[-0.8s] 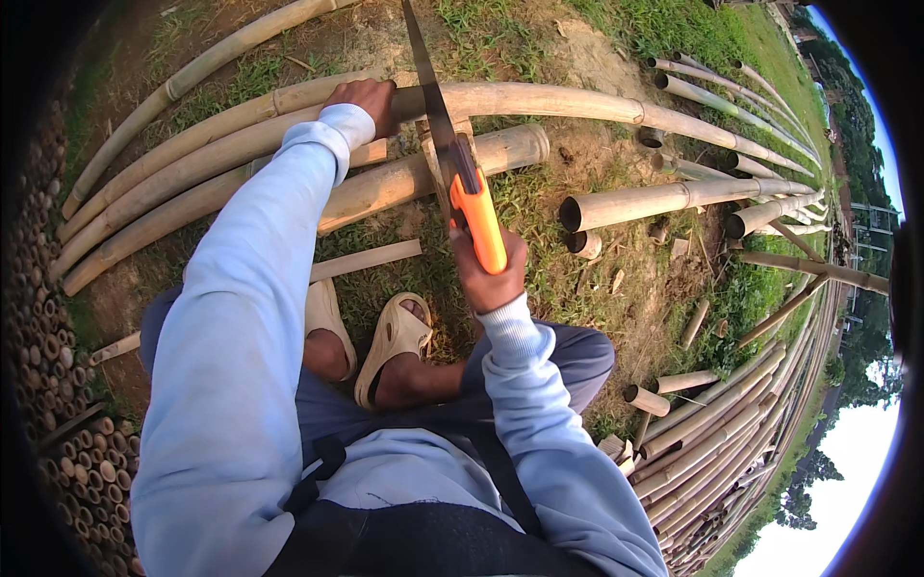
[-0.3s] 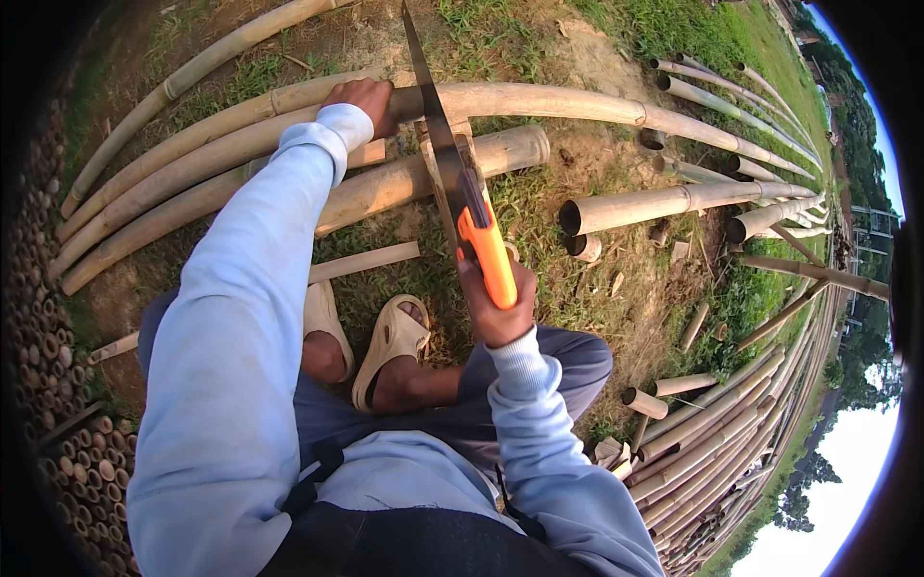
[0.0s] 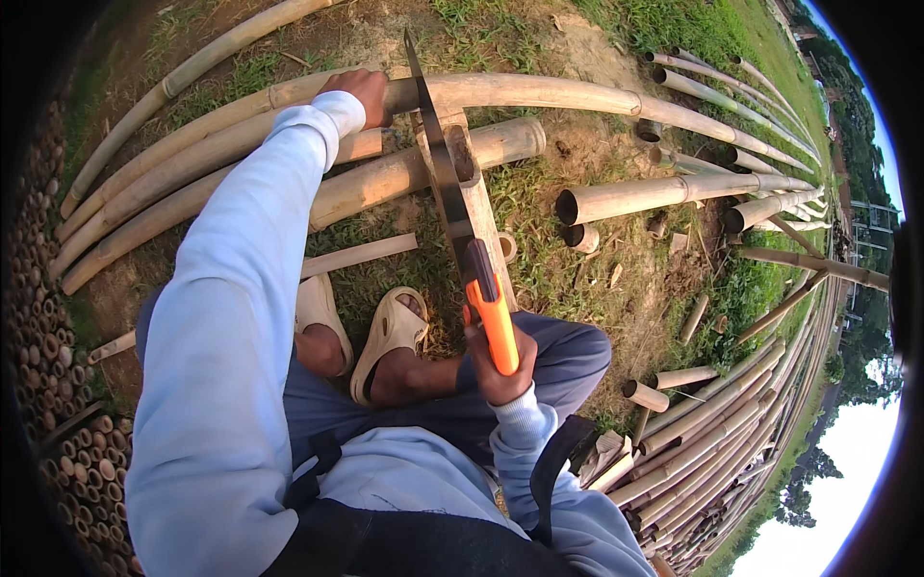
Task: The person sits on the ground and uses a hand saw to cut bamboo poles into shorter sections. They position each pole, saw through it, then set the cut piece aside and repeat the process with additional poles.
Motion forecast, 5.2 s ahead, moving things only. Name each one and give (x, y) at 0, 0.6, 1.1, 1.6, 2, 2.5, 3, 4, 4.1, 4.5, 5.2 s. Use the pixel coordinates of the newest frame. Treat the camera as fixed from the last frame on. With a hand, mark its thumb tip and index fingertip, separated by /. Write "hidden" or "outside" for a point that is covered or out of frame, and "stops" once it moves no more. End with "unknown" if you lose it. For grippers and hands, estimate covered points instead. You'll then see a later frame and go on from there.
hand saw with orange handle: (474, 257) (472, 296) (474, 295) (469, 280) (445, 121) (437, 105) (433, 107) (460, 125) (448, 118) (448, 142) (437, 147)
long bamboo pole: (556, 92) (544, 91) (540, 93) (546, 93) (578, 93) (578, 106) (561, 102) (570, 111) (558, 105) (566, 110) (585, 106)
left hand: (381, 115)/(369, 93) (377, 115)/(369, 99) (378, 115)/(368, 99) (376, 112)/(371, 98) (391, 117)/(381, 95) (398, 134)/(388, 108) (389, 127)/(380, 106) (407, 131)/(399, 114) (398, 129)/(388, 111) (389, 131)/(384, 108) (383, 119)/(377, 99)
right hand: (468, 325)/(471, 312) (470, 353)/(474, 334) (471, 352)/(475, 330) (466, 336)/(471, 316) (440, 198)/(447, 201) (441, 179)/(449, 184) (440, 185)/(445, 188) (467, 199)/(468, 216) (455, 192)/(460, 208) (450, 220)/(453, 215) (440, 230)/(447, 235)

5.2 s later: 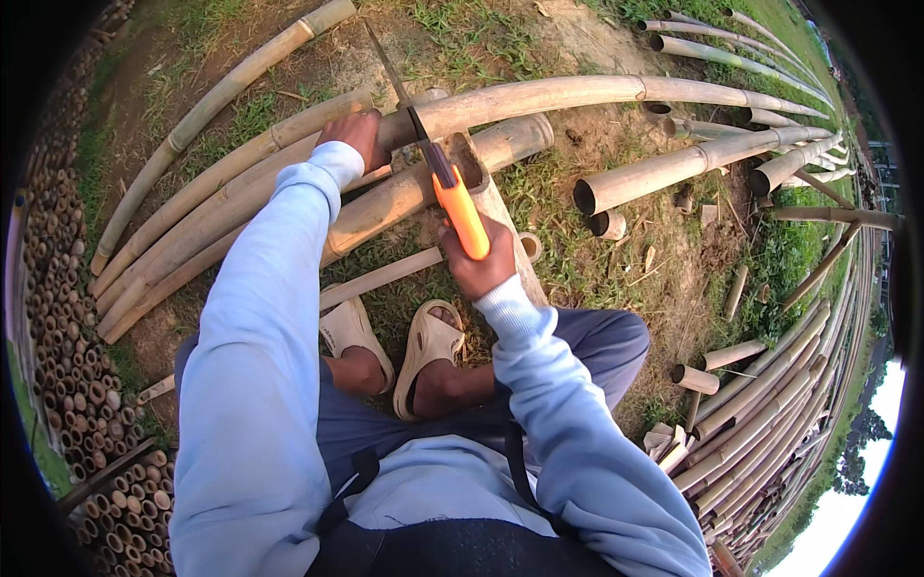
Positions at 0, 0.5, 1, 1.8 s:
hand saw with orange handle: (436, 162) (415, 161) (667, 238) (627, 382)
long bamboo pole: (577, 91) (604, 88) (604, 88) (680, 98)
short bamboo section: hidden (240, 236) (230, 199) (259, 189)
left hand: (384, 141)/(375, 123) (373, 187)/(368, 165) (351, 157)/(341, 121) (498, 122)/(499, 79)
right hand: (454, 243)/(461, 247) (429, 215)/(435, 207) (640, 325)/(638, 319) (597, 410)/(616, 404)

